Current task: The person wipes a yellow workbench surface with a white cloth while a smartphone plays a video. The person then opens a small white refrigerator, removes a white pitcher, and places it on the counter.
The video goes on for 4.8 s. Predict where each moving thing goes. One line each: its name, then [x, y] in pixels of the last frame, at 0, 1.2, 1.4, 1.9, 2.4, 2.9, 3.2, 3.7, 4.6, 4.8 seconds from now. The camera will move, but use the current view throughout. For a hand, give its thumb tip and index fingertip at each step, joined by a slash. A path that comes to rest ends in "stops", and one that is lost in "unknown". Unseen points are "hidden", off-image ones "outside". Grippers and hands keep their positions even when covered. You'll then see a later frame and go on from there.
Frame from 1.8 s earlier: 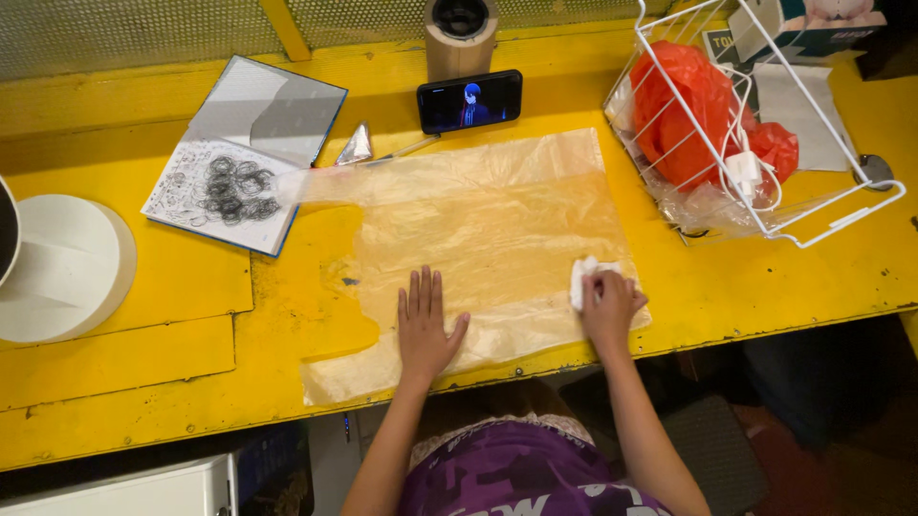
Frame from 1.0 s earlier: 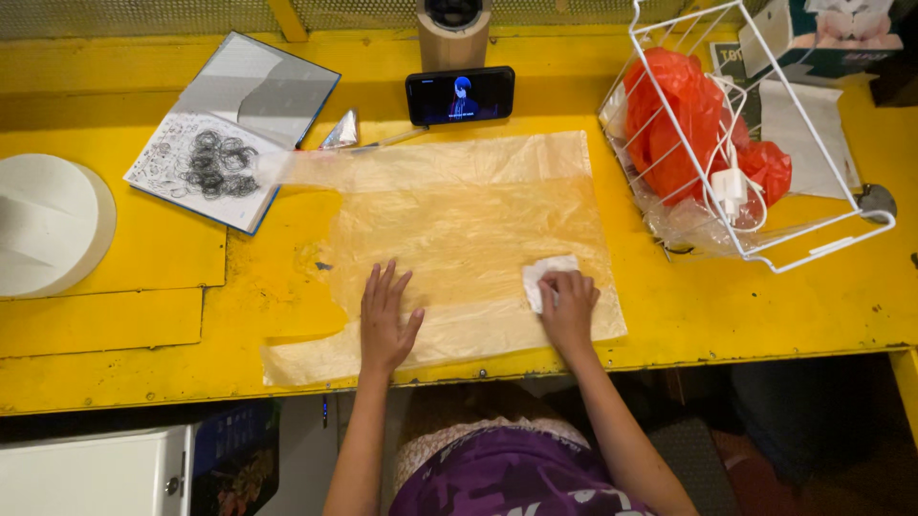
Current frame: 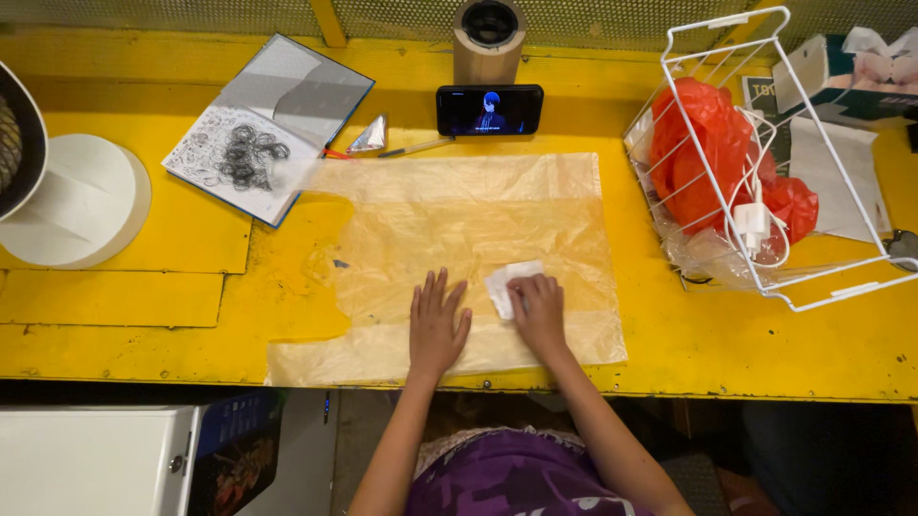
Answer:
folded white cloth: [514, 288] [551, 271] [542, 273] [491, 281] [481, 289] stops
left hand: [469, 312]/[462, 282] [470, 312]/[463, 282] [469, 311]/[462, 282] [433, 306]/[417, 274] [246, 325]/[207, 304] [40, 265]/outside [52, 237]/outside [89, 226]/outside [283, 312]/[228, 291] [252, 357]/[201, 344]
right hand: [510, 293]/[512, 288] [521, 302]/[533, 270] [517, 307]/[522, 276] [478, 318]/[478, 289] [310, 298]/[295, 263] [135, 227]/[120, 174] [144, 215]/[135, 165] [195, 211]/[191, 167] [318, 301]/[313, 263] [287, 342]/[278, 308]

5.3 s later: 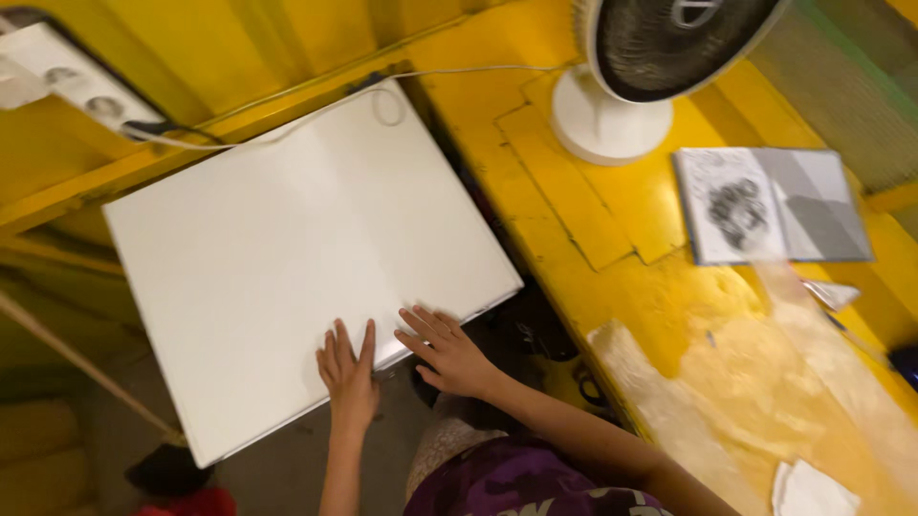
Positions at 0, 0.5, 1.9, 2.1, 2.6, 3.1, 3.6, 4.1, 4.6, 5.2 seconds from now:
white refrigerator lid: [304, 265] [261, 259] [307, 199] [283, 199] [362, 211] stops
white shaker bottle with flip cap: hidden hidden hidden [312, 350] [557, 490] outside outside outside outside outside
left hand: [366, 379]/[372, 322] [276, 372]/[273, 331] [357, 352]/[360, 328] [356, 365]/[353, 334] outside/[503, 461] outside outside outside outside outside
right hand: [420, 364]/[398, 328] [314, 335]/[271, 332] [269, 391]/[263, 377] [371, 351]/[373, 323] [666, 511]/[651, 427] outside outside outside outside outside

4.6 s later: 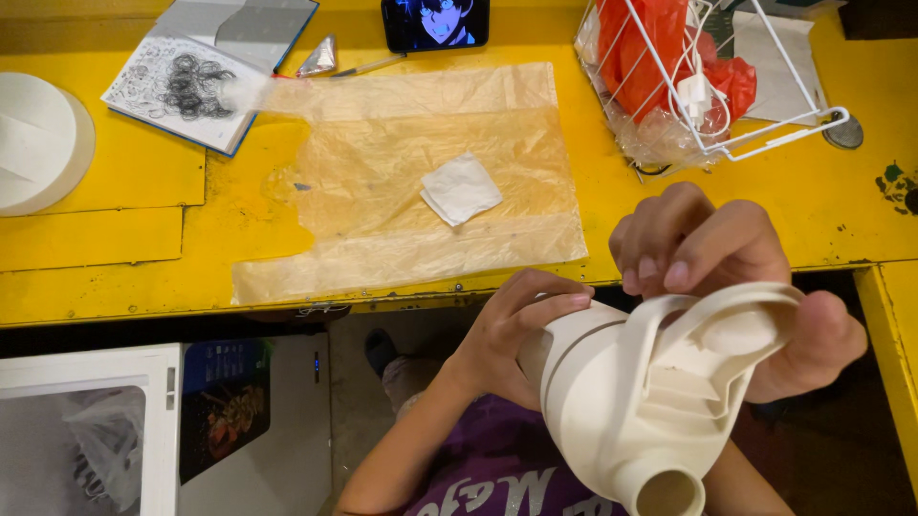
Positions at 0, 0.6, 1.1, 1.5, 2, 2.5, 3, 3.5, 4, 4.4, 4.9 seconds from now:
white refrigerator lid: outside outside outside outside outside outside outside outside [74, 469] stops
white shaker bottle with flip cap: [617, 384] [595, 294] [554, 284] [585, 265] [341, 359] [51, 431] outside [79, 441] [38, 389] [36, 280] [46, 226]
left hand: [579, 399]/[584, 298] [550, 348]/[602, 279] [479, 275]/[586, 278] [580, 350]/[542, 234] [399, 395]/[341, 329] outside outside [218, 470]/[163, 458] [54, 437]/outside [21, 308]/outside [54, 255]/[34, 230]
right hand: [838, 300]/[686, 296] [736, 184]/[672, 115] [655, 173]/[661, 104] [681, 178]/[630, 109] [343, 384]/[349, 223] [59, 464]/[49, 280] outside [100, 470]/[64, 325] [125, 429]/[60, 300] [85, 326]/[103, 200] [73, 267]/[85, 147]

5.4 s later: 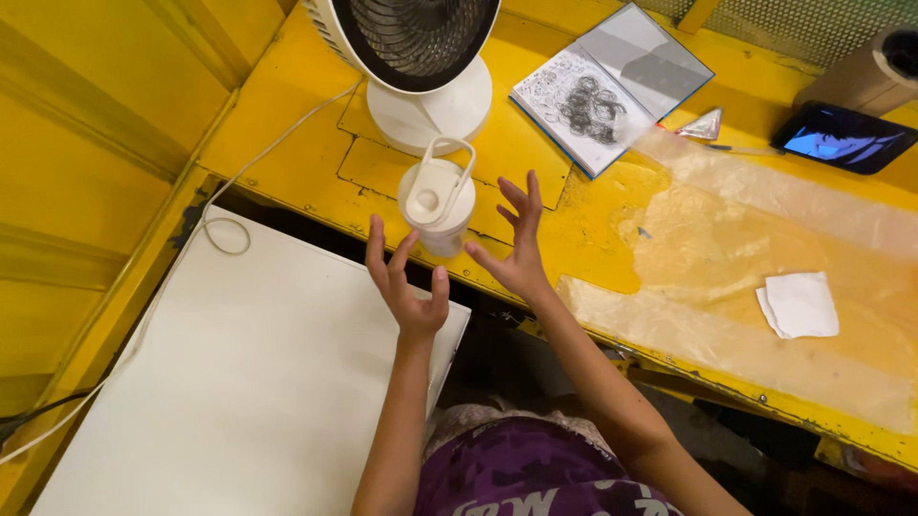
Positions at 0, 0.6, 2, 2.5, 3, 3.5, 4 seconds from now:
folded white cloth: [799, 305] [799, 305] [796, 314] [784, 278] [854, 285] [778, 292] [873, 302]
left hand: [439, 266]/[413, 236] [623, 329]/[622, 315] [710, 297]/[710, 260] [710, 297]/[708, 260] [710, 298]/[711, 260] [711, 299]/[709, 261] [752, 312]/[738, 255]
right hand: [467, 246]/[533, 176] [653, 295]/[685, 265] [733, 333]/[738, 300] [726, 297]/[725, 264] [794, 295]/[798, 266] [725, 314]/[719, 281] [792, 300]/[805, 269]

